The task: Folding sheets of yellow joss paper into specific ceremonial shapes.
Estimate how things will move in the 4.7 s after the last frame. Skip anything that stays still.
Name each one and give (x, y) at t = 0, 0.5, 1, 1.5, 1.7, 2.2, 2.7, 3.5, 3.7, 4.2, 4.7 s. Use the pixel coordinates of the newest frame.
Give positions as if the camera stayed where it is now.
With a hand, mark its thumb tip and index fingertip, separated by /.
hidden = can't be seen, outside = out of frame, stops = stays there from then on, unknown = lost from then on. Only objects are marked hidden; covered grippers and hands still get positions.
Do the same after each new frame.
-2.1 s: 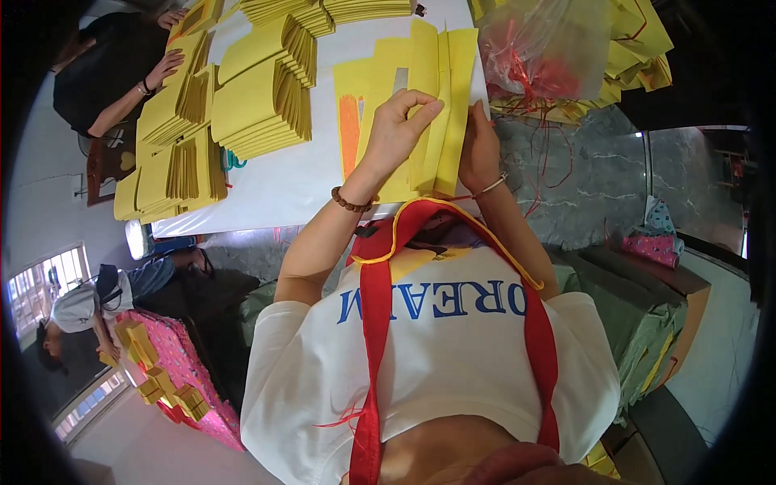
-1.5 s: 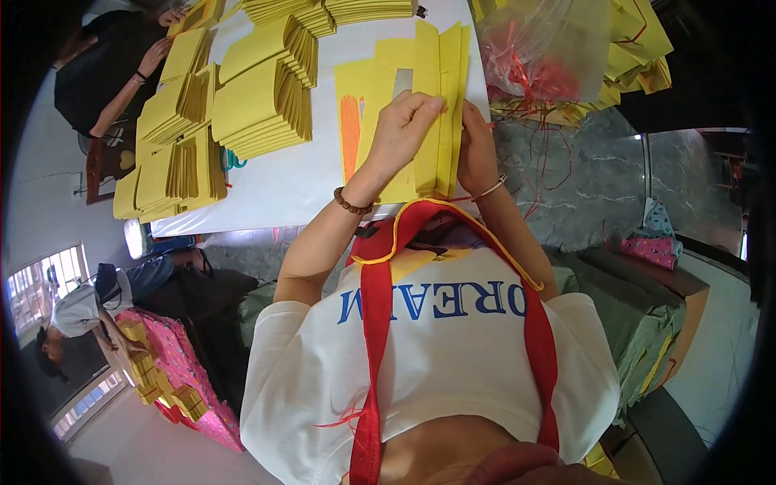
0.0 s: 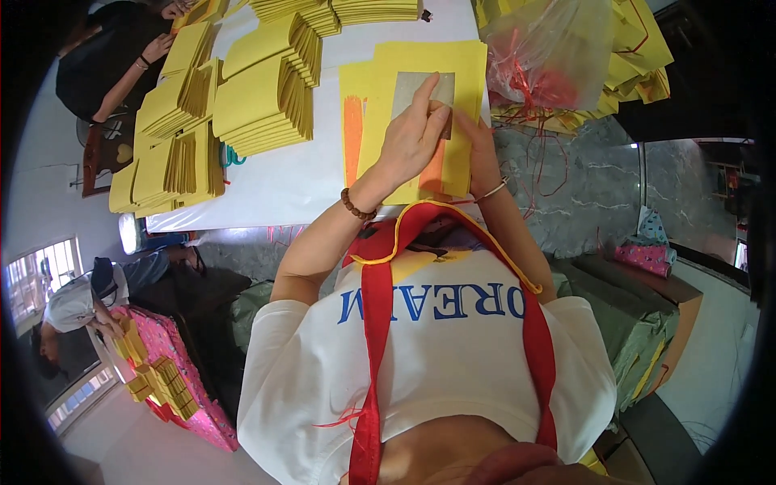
thin bunch of yellow joss paper sheets: (427, 119) (426, 82) (414, 85) (406, 84) (400, 73) (414, 96) (412, 136) (409, 137) (399, 138) stops
left hand: (448, 116)/(436, 80) (363, 70)/(359, 51) (375, 121)/(351, 81) (367, 113)/(353, 93) (359, 95)/(352, 79) (334, 95)/(331, 63) (380, 159)/(383, 140) (370, 172)/(364, 162) (365, 159)/(357, 142) (366, 154)/(334, 118) (370, 150)/(330, 115)
right hand: (464, 111)/(446, 101) (478, 97)/(468, 78) (461, 115)/(464, 83) (442, 111)/(442, 90) (445, 83)/(444, 69) (454, 94)/(440, 80) (460, 125)/(445, 109) (448, 169)/(446, 156) (444, 149)/(448, 121) (439, 143)/(440, 122) (437, 142)/(440, 120)

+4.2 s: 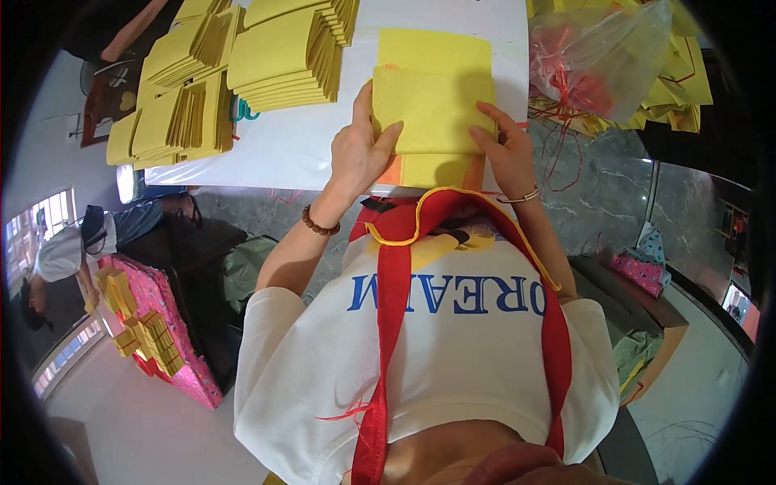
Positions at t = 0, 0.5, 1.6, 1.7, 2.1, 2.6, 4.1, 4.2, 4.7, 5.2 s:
thin bunch of yellow joss paper sheets: (433, 113) (432, 114) (428, 125) (428, 125) (432, 126) (429, 111) (280, 53) stops
left hand: (395, 129)/(366, 85) (401, 125)/(361, 81) (452, 150)/(460, 108) (449, 144)/(459, 103) (447, 147)/(449, 105) (437, 140)/(442, 110) (291, 87)/(288, 52) (292, 87)/(288, 52) (294, 84)/(291, 49) (297, 88)/(294, 51)
right hand: (474, 130)/(477, 108) (472, 128)/(478, 105) (454, 181)/(458, 148) (451, 182)/(455, 146) (454, 182)/(456, 145) (533, 136)/(505, 117) (527, 152)/(513, 140) (527, 152)/(513, 140) (523, 151)/(512, 141) (519, 151)/(511, 141)

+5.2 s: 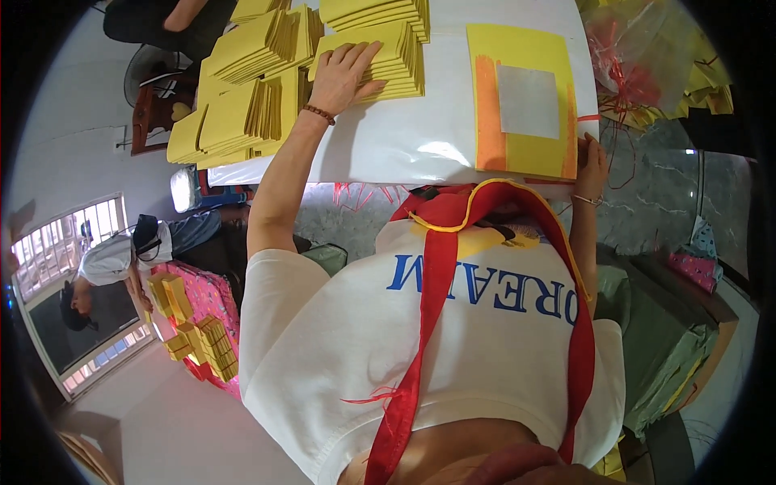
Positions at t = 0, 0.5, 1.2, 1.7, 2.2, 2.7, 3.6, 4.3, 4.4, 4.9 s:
thin bunch of yellow joss paper sheets: (361, 46) (359, 43) (358, 42) (359, 44) (358, 44) (363, 42) (374, 129) (383, 140) (383, 141) (394, 143)
left hand: (382, 81)/(379, 44) (364, 73)/(397, 62) (385, 94)/(394, 66) (382, 90)/(394, 73) (383, 90)/(397, 74) (369, 67)/(369, 50) (358, 138)/(366, 111) (386, 163)/(384, 137) (389, 160)/(382, 135) (311, 72)/(327, 81)
right hand: (593, 142)/(584, 133) (589, 141)/(584, 132) (587, 140)/(583, 131) (586, 140)/(583, 132) (586, 139)/(582, 131) (585, 139)/(583, 131) (584, 144)/(581, 135) (601, 100)/(596, 92) (589, 73)/(582, 64) (389, 48)/(393, 49)

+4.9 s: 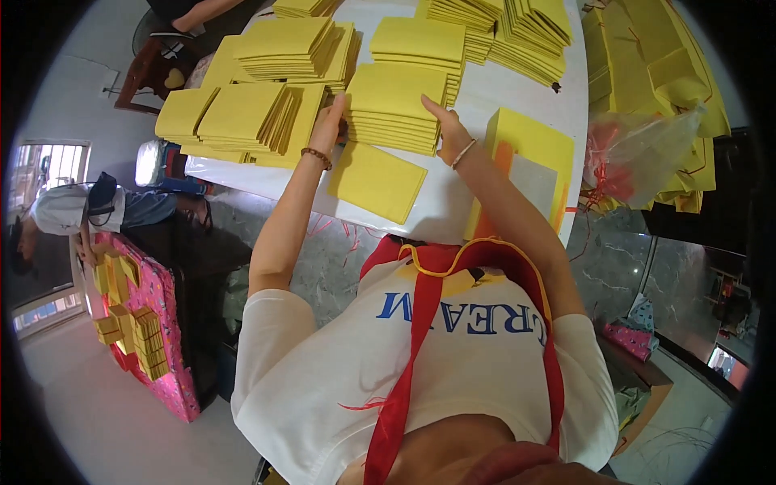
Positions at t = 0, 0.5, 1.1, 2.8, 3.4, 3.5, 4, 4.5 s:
stack of folded yellow joss paper: (394, 107) (404, 112) (398, 111) (517, 99) (519, 98) (520, 98) (520, 97) (545, 88)
left hand: (337, 95)/(344, 108) (371, 103)/(365, 122) (369, 104)/(366, 114) (478, 77)/(477, 52) (492, 78)/(486, 59) (499, 84)/(488, 60) (498, 75)/(481, 64) (510, 67)/(492, 63)
right hand: (422, 102)/(420, 102) (418, 118)/(420, 110) (423, 104)/(423, 115) (561, 119)/(533, 102) (569, 121)/(541, 105) (566, 120)/(538, 104) (565, 121)/(540, 106) (593, 114)/(573, 104)

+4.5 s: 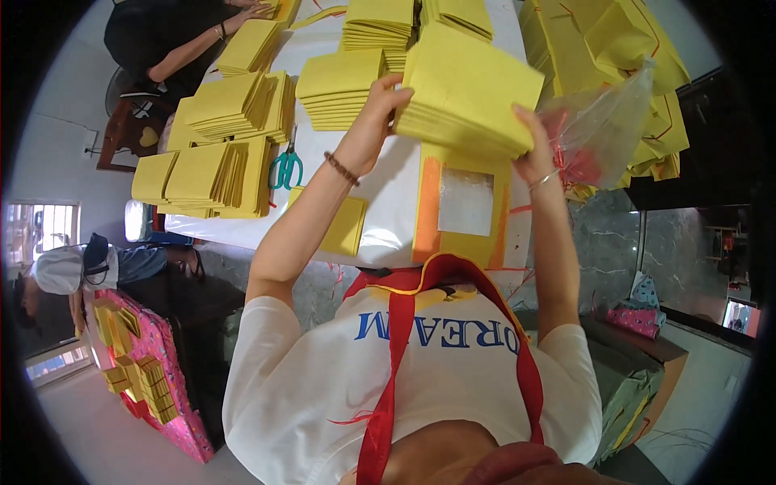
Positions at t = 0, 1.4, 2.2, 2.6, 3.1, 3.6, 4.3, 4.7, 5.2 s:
stack of folded yellow joss paper: (467, 92) (448, 103) (456, 93) (455, 86) stops
stack of folded yellow joss paper: (341, 89) (341, 89) (341, 89) (341, 89) (341, 89) (341, 89) (346, 90) (348, 79) (350, 76)
left hand: (406, 84)/(403, 83) (415, 89)/(423, 95) (426, 80)/(416, 79) (424, 71)/(414, 78) (419, 72)/(411, 79) (391, 102)/(385, 99) (343, 85)/(322, 113) (349, 81)/(319, 108) (352, 70)/(319, 99)
right hand: (518, 105)/(499, 101) (472, 97)/(465, 102) (478, 86)/(473, 93) (477, 81)/(473, 87) (474, 81)/(471, 89) (513, 76)/(502, 90) (499, 82)/(488, 90) (487, 79)/(476, 86) (487, 80)/(473, 90)

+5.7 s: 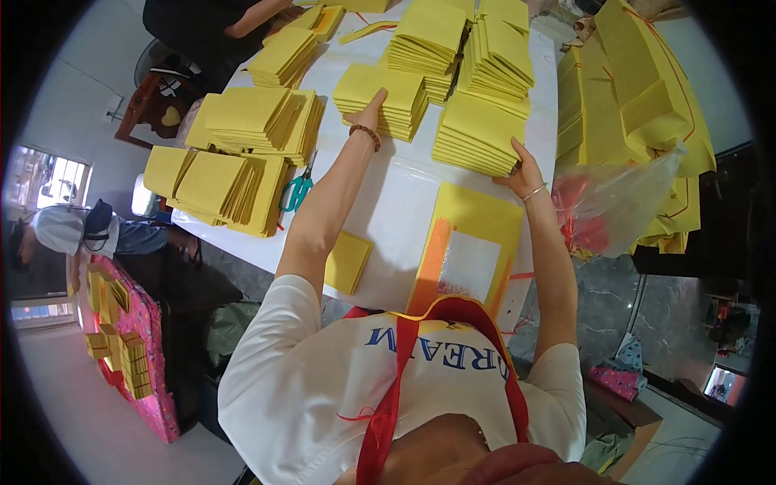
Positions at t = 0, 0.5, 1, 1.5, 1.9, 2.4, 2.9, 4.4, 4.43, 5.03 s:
thin bunch of yellow joss paper sheets: (343, 261) (343, 261) (343, 261) (343, 261) (343, 261) (343, 261) (343, 261) (365, 250) (367, 247) (374, 164)
stack of folded yellow joss paper: (381, 101) (381, 106) (399, 107) stops
left hand: (386, 89)/(350, 105) (362, 92)/(355, 89) (371, 91)/(366, 94) (369, 101)/(366, 123) (368, 109)/(378, 120) (404, 213)/(414, 207) (418, 232)/(437, 220) (336, 235)/(311, 209) (337, 229)/(312, 204) (348, 157)/(334, 143)
right hand: (515, 137)/(501, 141) (514, 137)/(501, 143) (507, 131)/(497, 136) (507, 133)/(501, 137) (509, 125)/(493, 132) (540, 226)/(529, 208) (513, 267)/(498, 249) (525, 261)/(507, 249) (525, 261)/(508, 249) (527, 267)/(509, 255)

